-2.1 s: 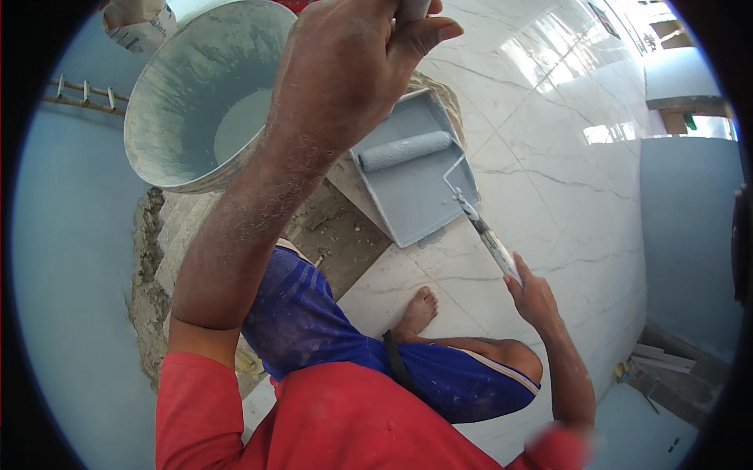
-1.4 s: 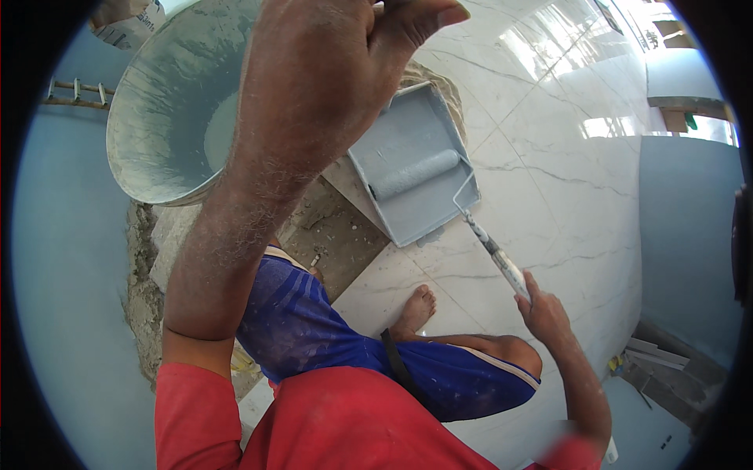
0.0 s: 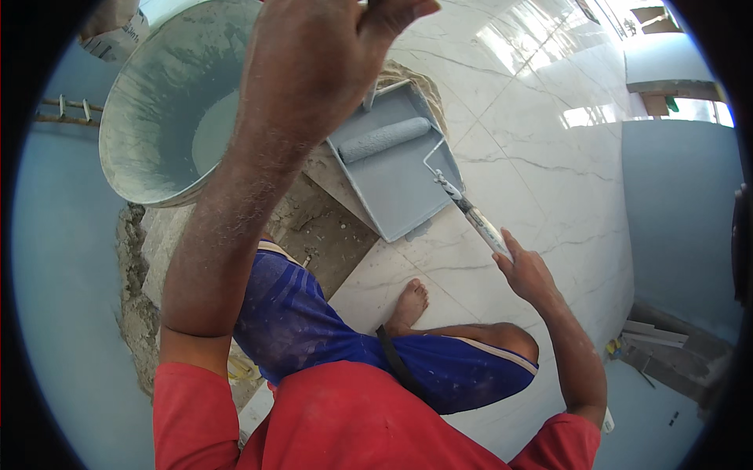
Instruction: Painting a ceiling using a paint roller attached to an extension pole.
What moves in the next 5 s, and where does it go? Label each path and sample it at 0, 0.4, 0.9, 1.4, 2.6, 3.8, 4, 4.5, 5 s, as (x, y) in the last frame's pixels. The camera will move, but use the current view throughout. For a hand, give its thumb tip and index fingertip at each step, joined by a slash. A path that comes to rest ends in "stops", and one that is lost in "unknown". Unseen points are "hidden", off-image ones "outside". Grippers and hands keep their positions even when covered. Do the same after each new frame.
paint roller with white extension handle: (472, 214) (508, 261) (498, 271) (477, 226) (466, 215) (499, 266) (493, 256) (475, 226) (472, 217)
long grey stirring pole: (371, 94) (363, 81) (373, 63) (375, 62) (380, 62) (373, 47) (373, 48) (380, 65) (389, 65)
left hand: outside outside outside outside outside outside outside (459, 2)/outside (436, 4)/outside
right hand: (500, 258)/(510, 233) (535, 309)/(543, 280) (524, 316)/(531, 289) (504, 272)/(512, 243) (493, 264)/(503, 237) (527, 310)/(534, 283) (519, 300)/(526, 272) (504, 276)/(512, 248) (502, 270)/(509, 261)

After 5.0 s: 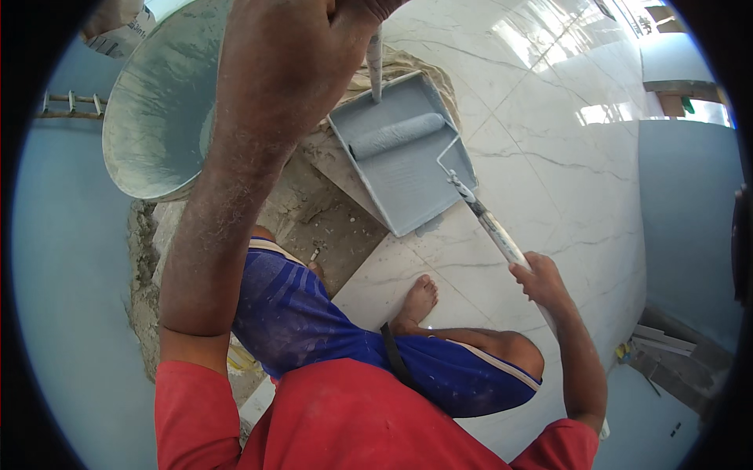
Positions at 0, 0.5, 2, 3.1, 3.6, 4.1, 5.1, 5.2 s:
paint roller with white extension handle: (481, 213) (524, 278) (494, 238) (488, 225) (480, 214) (487, 272) (467, 238) (475, 253)
long grey stirring pole: (374, 53) (365, 46) (359, 37) (359, 39) (364, 52) (349, 80) (350, 39) (357, 36)
right hand: (510, 269)/(519, 259) (554, 333)/(565, 319) (547, 283)/(548, 278) (542, 273)/(541, 267) (523, 264)/(531, 258) (504, 317)/(516, 303) (487, 282)/(496, 283) (492, 297)/(500, 294)

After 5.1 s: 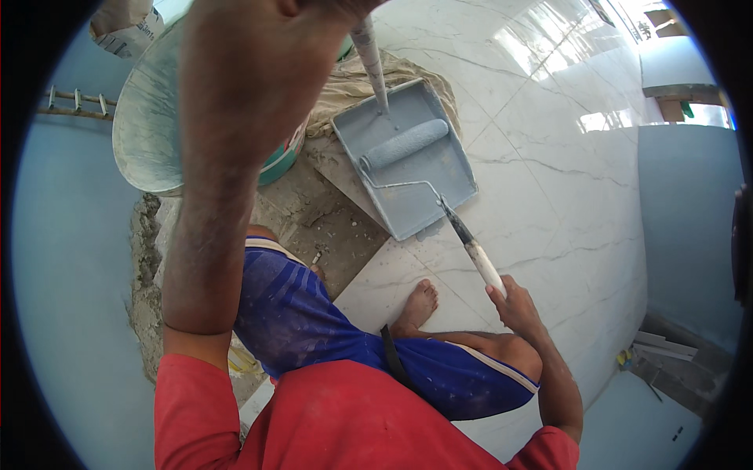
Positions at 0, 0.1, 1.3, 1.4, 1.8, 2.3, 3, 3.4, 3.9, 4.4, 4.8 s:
paint roller with white extension handle: (469, 243) (477, 258) (453, 225) (459, 230) (460, 232) (444, 212) (442, 212) (454, 225) (446, 215) (436, 215) (454, 229)
long grey stirring pole: (365, 42) (372, 39) (357, 31) (353, 33) (366, 31) (357, 38) (378, 42) (380, 48) (368, 46) (386, 50) (385, 48)
left hand: outside outside outside outside outside outside (399, 1)/outside (400, 1)/outside outside (412, 2)/outside outside
right hand: (489, 287)/(498, 288) (493, 301)/(502, 299) (473, 273)/(483, 266) (478, 280)/(488, 273) (477, 280)/(491, 278) (459, 257)/(474, 256) (457, 259)/(472, 256) (470, 272)/(485, 270) (463, 264)/(478, 261) (448, 259)/(462, 257) (469, 276)/(483, 273)

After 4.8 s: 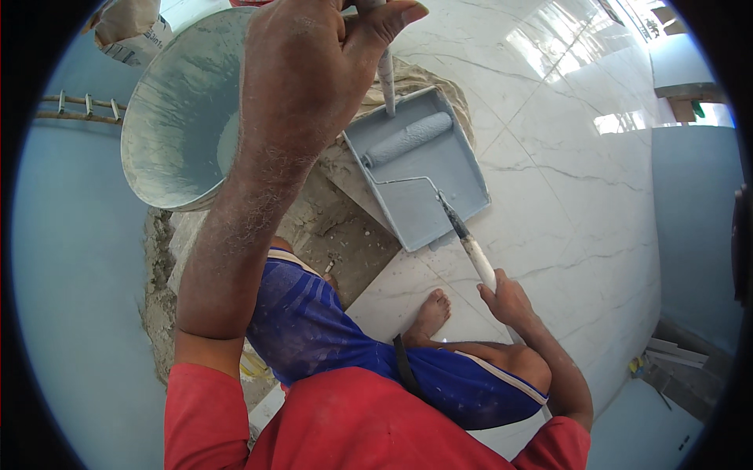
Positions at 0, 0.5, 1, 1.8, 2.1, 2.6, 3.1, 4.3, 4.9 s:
paint roller with white extension handle: (466, 239) (452, 224) (451, 229) (468, 257) (462, 247) (459, 249) (458, 254) (474, 277) (499, 309)
long grey stirring pole: (385, 65) (379, 67) (395, 68) (384, 71) (387, 68) (383, 64) (383, 61) (360, 65) (360, 75)
left hand: (422, 3)/outside (407, 10)/outside (415, 13)/outside (408, 11)/(381, 1) (426, 8)/outside (417, 5)/outside (405, 4)/outside (386, 9)/outside outside
right hand: (481, 287)/(495, 283) (465, 273)/(480, 269) (464, 276)/(478, 271) (480, 303)/(493, 297) (474, 297)/(488, 292) (469, 294)/(482, 290) (467, 299)/(481, 295) (480, 322)/(492, 316) (499, 342)/(510, 340)

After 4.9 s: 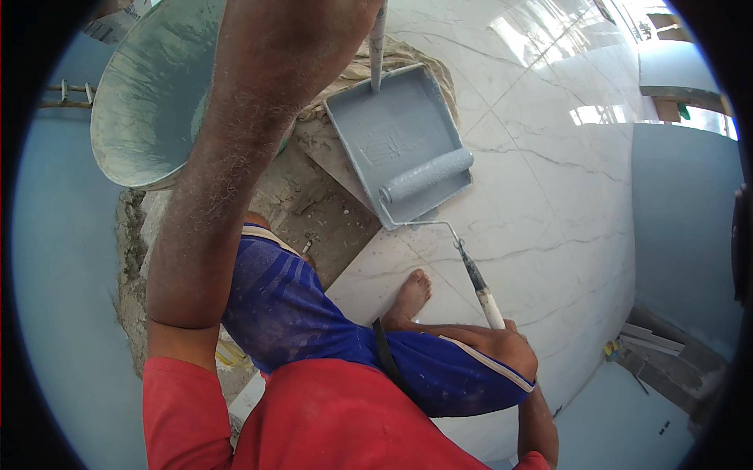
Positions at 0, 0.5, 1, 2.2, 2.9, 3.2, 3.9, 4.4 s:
paint roller with white extension handle: (482, 290) (472, 302) (477, 292) (453, 239) (451, 230) (438, 208) (424, 201) (443, 223)
long grey stirring pole: (378, 33) (377, 27) (384, 28) (381, 29) (397, 20) (411, 19) (394, 2) (384, 8)
right hand: (483, 324)/(494, 322) (458, 311)/(470, 311) (478, 320)/(488, 319) (464, 283)/(477, 284) (461, 274)/(476, 278) (449, 254)/(463, 257) (431, 246)/(444, 247) (464, 285)/(470, 282)

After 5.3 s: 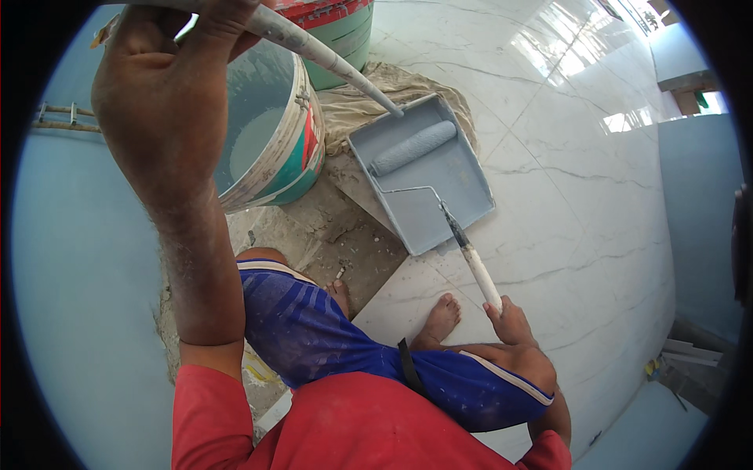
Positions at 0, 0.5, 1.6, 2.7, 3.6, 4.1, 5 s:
paint roller with white extension handle: (466, 247) (474, 263) (465, 261) (462, 264) (467, 270) (475, 273) (468, 250)
long grey stirring pole: (288, 35) (247, 32) outside (261, 29) (243, 22) (252, 32) (252, 32)
left hand: outside outside outside (264, 3)/(238, 7) (228, 1)/(203, 2) (404, 261)/(405, 225) (498, 290)/(483, 297)
right hand: (486, 304)/(498, 308) (490, 316)/(503, 319) (479, 316)/(491, 320) (479, 330)/(490, 325) (470, 347)/(473, 336) (473, 363)/(468, 346) (568, 440)/(578, 408)

